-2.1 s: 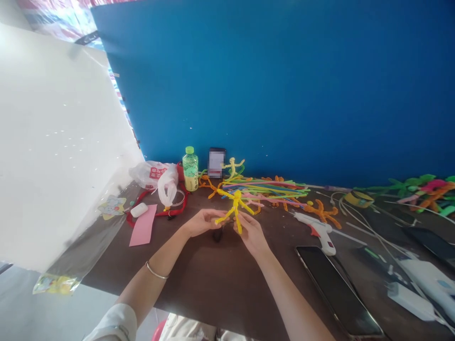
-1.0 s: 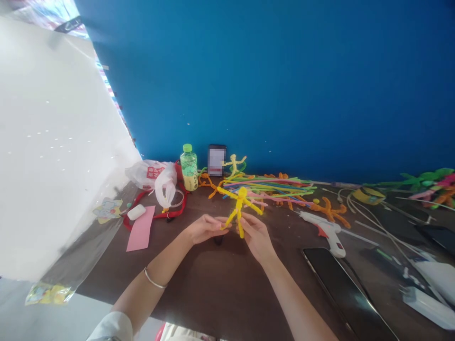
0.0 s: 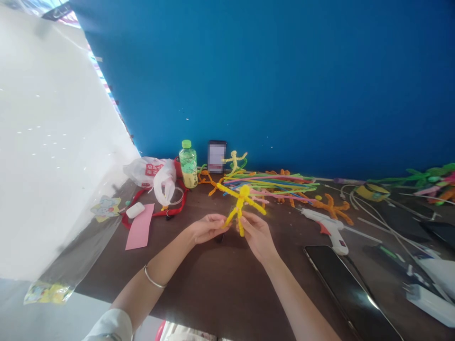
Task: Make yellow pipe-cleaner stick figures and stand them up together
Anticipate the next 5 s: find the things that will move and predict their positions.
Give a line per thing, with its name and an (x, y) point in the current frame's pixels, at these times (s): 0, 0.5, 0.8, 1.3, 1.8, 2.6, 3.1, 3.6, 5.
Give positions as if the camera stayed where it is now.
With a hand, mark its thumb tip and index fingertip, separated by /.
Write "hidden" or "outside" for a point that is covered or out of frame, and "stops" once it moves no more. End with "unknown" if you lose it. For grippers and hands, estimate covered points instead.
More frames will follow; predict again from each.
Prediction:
yellow pipe-cleaner stick figure: (241, 201) (217, 208) (207, 202) (206, 204) (207, 198) (219, 201) (234, 195) (240, 195) (237, 198)
left hand: (223, 219)/(224, 217) (224, 213)/(227, 210) (214, 204)/(214, 200) (215, 205)/(214, 200) (206, 196)/(214, 197) (217, 211)/(223, 204) (222, 218)/(222, 206) (212, 204)/(215, 200) (221, 214)/(222, 220)
right hand: (240, 219)/(239, 212) (235, 216)/(230, 218) (226, 224)/(222, 227) (226, 223)/(228, 221) (226, 229)/(218, 227) (226, 223)/(226, 219) (236, 218)/(239, 215) stops

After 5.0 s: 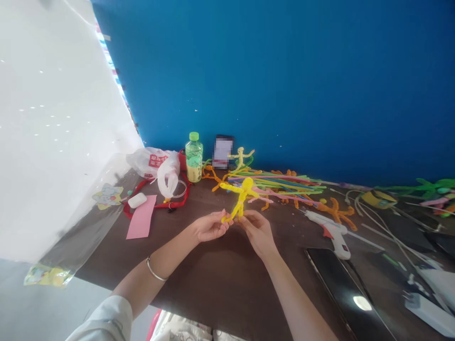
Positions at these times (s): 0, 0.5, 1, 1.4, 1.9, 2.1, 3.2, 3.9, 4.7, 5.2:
yellow pipe-cleaner stick figure: (243, 195) (236, 190) (238, 190) (241, 190) (243, 191) (244, 191) (219, 202) (254, 184) (265, 160) (264, 161)
left hand: (225, 210)/(227, 216) (227, 210)/(227, 210) (226, 209)/(226, 205) (228, 209)/(229, 211) (230, 210)/(231, 212) (228, 208)/(230, 212) (217, 197)/(221, 198) (212, 195)/(216, 196) (221, 197)/(225, 203) (221, 196)/(224, 201)
right hand: (240, 218)/(243, 214) (242, 216)/(244, 212) (241, 215)/(244, 212) (241, 215)/(243, 211) (240, 215)/(239, 208) (239, 216)/(238, 208) (246, 212)/(240, 211) (263, 178)/(265, 175) (266, 150)/(267, 150) (284, 172)/(279, 167)

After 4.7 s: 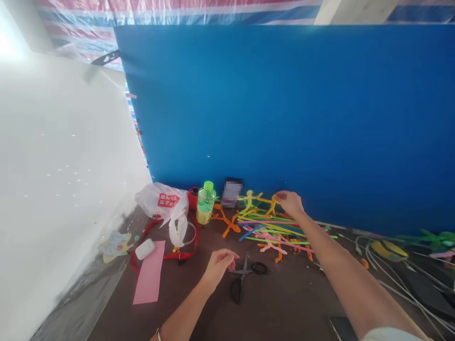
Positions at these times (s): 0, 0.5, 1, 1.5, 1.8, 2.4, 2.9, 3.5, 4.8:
bunch of multicoloured pipe cleaners: (277, 226) (277, 226) (290, 231) (337, 222) (356, 226) outside outside outside outside
bunch of light green pipe cleaners: hidden hidden hidden (285, 234) (285, 234) (285, 234) (292, 225) (286, 224) (312, 227)
left hand: (235, 253)/(239, 258) (234, 252)/(237, 256) (230, 254)/(233, 255) (232, 256)/(235, 257) (255, 260)/(259, 246) (280, 246)/(280, 244) (289, 230)/(276, 223) (284, 227)/(271, 225) (298, 230)/(292, 224)
right hand: (274, 196)/(274, 195) (294, 223)/(288, 215) (288, 234)/(280, 229) (327, 211)/(319, 209) (343, 219)/(330, 217) outside outside outside outside

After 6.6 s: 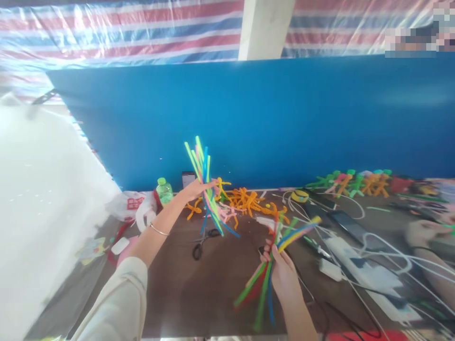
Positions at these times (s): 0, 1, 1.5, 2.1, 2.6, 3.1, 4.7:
bunch of multicoloured pipe cleaners: (273, 254) (231, 208) (217, 224) (213, 219) (256, 227) (263, 234) (215, 209)
bunch of light green pipe cleaners: (206, 188) (158, 215) (183, 209) (182, 204) (160, 196) (190, 202) (165, 219)
bunch of blue pipe cleaners: (207, 194) (198, 242) (198, 242) (198, 242) (192, 220) (192, 233) (180, 235)
left hand: (216, 182)/(218, 183) (177, 204)/(177, 206) (203, 205)/(202, 204) (200, 201)/(201, 201) (176, 183)/(171, 190) (205, 193)/(205, 193) (179, 208)/(183, 217)
right hand: (273, 245)/(269, 241) (217, 204)/(221, 207) (205, 216)/(205, 218) (210, 220)/(207, 215) (250, 228)/(249, 229) (252, 223)/(248, 225) (208, 201)/(208, 201)

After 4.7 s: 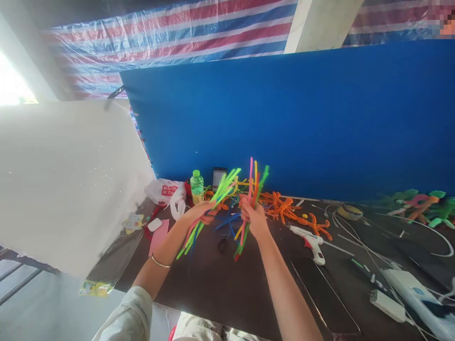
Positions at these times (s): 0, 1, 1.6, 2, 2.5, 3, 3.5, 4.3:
bunch of multicoloured pipe cleaners: (250, 208) hidden (238, 211) (241, 209) (296, 202) (264, 209) (253, 222) (239, 228)
bunch of light green pipe cleaners: (210, 207) (195, 215) (202, 223) (205, 224) (171, 206) (153, 212) stops
left hand: (217, 201)/(218, 210) (202, 213)/(203, 217) (212, 221)/(208, 226) (214, 222)/(212, 227) (181, 209)/(177, 214) (181, 194)/(176, 187) (233, 202)/(236, 205) (239, 208)/(236, 207)

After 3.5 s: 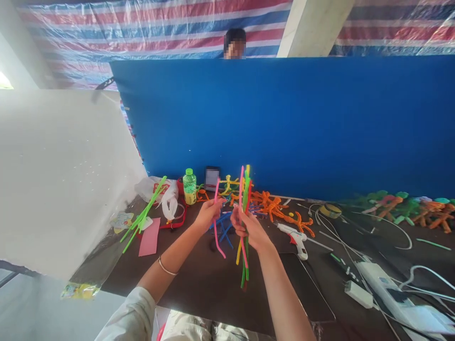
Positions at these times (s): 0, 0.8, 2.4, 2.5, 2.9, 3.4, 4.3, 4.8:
bunch of multicoloured pipe cleaners: (244, 220) (231, 225) (219, 225) (220, 223) (220, 219) (260, 230) (275, 221) (259, 199)
bunch of blue pipe cleaners: (224, 224) (224, 224) (224, 224) (224, 224) (224, 224) (228, 219) (232, 215) (188, 203)
left hand: (225, 200)/(228, 203) (231, 205)/(228, 204) (217, 197)/(217, 200) stops
right hand: (237, 207)/(234, 211) (226, 217)/(224, 224) (219, 225)/(217, 225) (220, 225)/(217, 224) (222, 228)/(220, 218) (249, 222)/(247, 225) (268, 220)/(267, 222) (263, 204)/(257, 201)

